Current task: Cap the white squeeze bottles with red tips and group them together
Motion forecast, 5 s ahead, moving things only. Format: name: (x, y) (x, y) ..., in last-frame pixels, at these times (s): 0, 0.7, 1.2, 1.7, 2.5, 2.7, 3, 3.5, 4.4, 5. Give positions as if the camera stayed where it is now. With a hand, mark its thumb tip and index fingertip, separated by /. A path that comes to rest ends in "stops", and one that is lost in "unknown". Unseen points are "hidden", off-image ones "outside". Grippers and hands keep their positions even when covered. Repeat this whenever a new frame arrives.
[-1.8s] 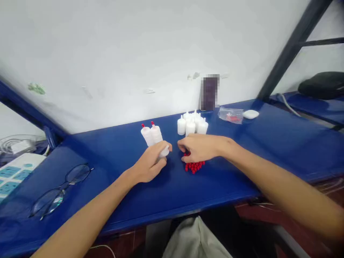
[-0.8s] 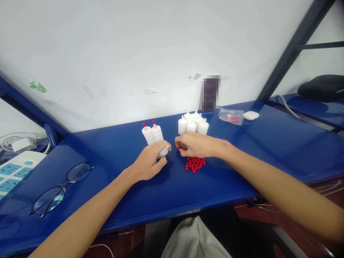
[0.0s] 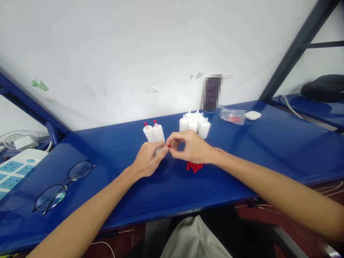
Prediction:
white squeeze bottle (stack of nozzle tops): (160, 151) (159, 152) (158, 153) (169, 148) hidden hidden hidden (167, 153) (165, 152) hidden
small red tip: (168, 146) hidden hidden (174, 142) hidden hidden hidden hidden hidden hidden
left hand: (169, 147)/(163, 157) (170, 150)/(164, 160) (169, 151)/(164, 161) (156, 136)/(159, 145) (161, 145)/(165, 144) (166, 151)/(167, 145) (170, 154)/(169, 148) (155, 139)/(159, 137) (157, 139)/(160, 142) (159, 146)/(165, 146)
right hand: (171, 151)/(167, 150) (171, 156)/(167, 155) (169, 159)/(164, 157) (175, 147)/(173, 146) (166, 156)/(163, 156) (167, 157)/(163, 156) (166, 160)/(162, 158) (169, 147)/(166, 145) (170, 150)/(166, 149) (166, 156)/(165, 159)

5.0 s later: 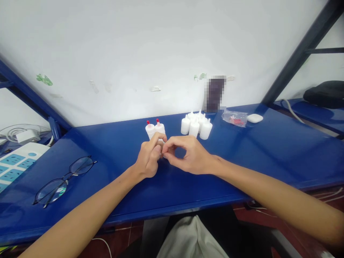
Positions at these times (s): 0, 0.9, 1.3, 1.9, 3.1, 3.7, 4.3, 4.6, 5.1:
white squeeze bottle (stack of nozzle tops): hidden hidden hidden (166, 150) (159, 154) (164, 147) stops
left hand: (161, 145)/(167, 144) (167, 158)/(169, 152) (165, 158)/(168, 149) (153, 136)/(156, 136) (160, 149)/(157, 138) (179, 167)/(183, 169) (186, 170)/(187, 169) (175, 153)/(177, 152) (161, 155)/(163, 141)
right hand: (167, 155)/(166, 157) (166, 161)/(163, 163) (164, 160)/(161, 160) (169, 143)/(163, 143) (166, 151)/(164, 151) (164, 138)/(164, 137) (174, 142)/(174, 143) (173, 143)/(175, 149) (167, 152)/(165, 151)

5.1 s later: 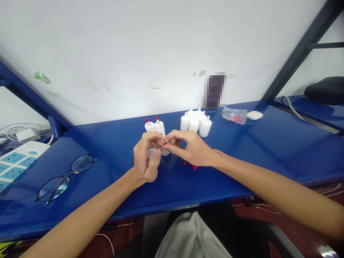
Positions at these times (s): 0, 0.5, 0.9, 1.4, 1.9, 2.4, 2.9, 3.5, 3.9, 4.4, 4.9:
white squeeze bottle (stack of nozzle tops): (166, 150) (166, 150) (166, 150) (166, 150) (166, 150) (163, 142) (164, 143) (163, 143) (163, 143) (162, 143) (154, 136)
white squeeze bottle (stack of nozzle tops): (205, 128) (205, 128) (205, 128) (205, 128) (205, 128) (205, 128) (205, 128) (204, 129) (197, 136) (190, 138) (173, 145)
left hand: (160, 152)/(162, 139) (155, 144)/(160, 142) (156, 141)/(161, 141) (161, 149)/(169, 142) (175, 154)/(174, 130) (169, 143)/(169, 128) (167, 140)/(163, 134) (163, 141)/(159, 131) (162, 141)/(159, 132) (162, 139)/(160, 135) (149, 135)/(145, 126)
right hand: (166, 149)/(164, 148) (164, 157)/(162, 160) (161, 160)/(157, 159) (167, 156)/(164, 154) (167, 152)/(165, 141) (190, 147)/(185, 146) (205, 134)/(202, 130) (205, 122)/(208, 121) (196, 130)/(198, 129) (194, 135)/(189, 132) (189, 140)/(176, 132)

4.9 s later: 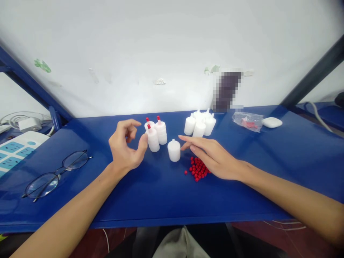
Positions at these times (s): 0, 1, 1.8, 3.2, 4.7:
white squeeze bottle (stack of nozzle tops): (174, 150) (171, 154) (170, 153) (165, 158) (173, 158)
left hand: (148, 137)/(143, 127) (173, 161)/(179, 145) (173, 156)/(181, 148) (170, 151)/(169, 165) (167, 148)/(167, 167)
right hand: (193, 146)/(178, 136) (185, 181)/(187, 167) (190, 172)/(189, 171) (170, 160)/(171, 156) (179, 153)/(177, 148)

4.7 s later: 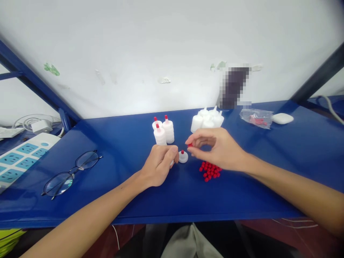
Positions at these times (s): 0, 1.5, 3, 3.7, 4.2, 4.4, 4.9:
left hand: (177, 146)/(176, 165) (184, 165)/(179, 171) (182, 162)/(185, 155) (180, 170)/(187, 158) (164, 153)/(168, 152) (168, 157)/(171, 163) (171, 148)/(174, 155)
right hand: (189, 151)/(187, 146) (180, 168)/(178, 169) (183, 168)/(179, 170) (179, 170)/(175, 169) (194, 142)/(188, 138) (186, 147)/(180, 143) (185, 164)/(189, 164)

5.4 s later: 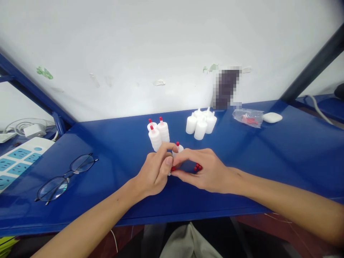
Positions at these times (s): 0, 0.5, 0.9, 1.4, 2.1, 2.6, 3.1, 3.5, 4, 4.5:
small red tip: hidden hidden hidden hidden hidden hidden (190, 159) (182, 153) (185, 151) (188, 123)
left hand: (171, 158)/(178, 154) (172, 159)/(167, 171) (178, 175)/(172, 175) (176, 178)/(169, 178) (181, 168)/(187, 172) (175, 178)/(178, 182) (191, 178)/(184, 172) (185, 170)/(180, 166) (189, 175)/(189, 164) (184, 171)/(187, 167)
right hand: (175, 173)/(172, 169) (174, 179)/(172, 181) (174, 172)/(173, 171) (170, 175)/(171, 175) (184, 141)/(180, 135) (198, 170)/(202, 168) (193, 157)/(193, 161) (185, 170)/(181, 151) (184, 162)/(184, 152) (194, 136)/(182, 128)

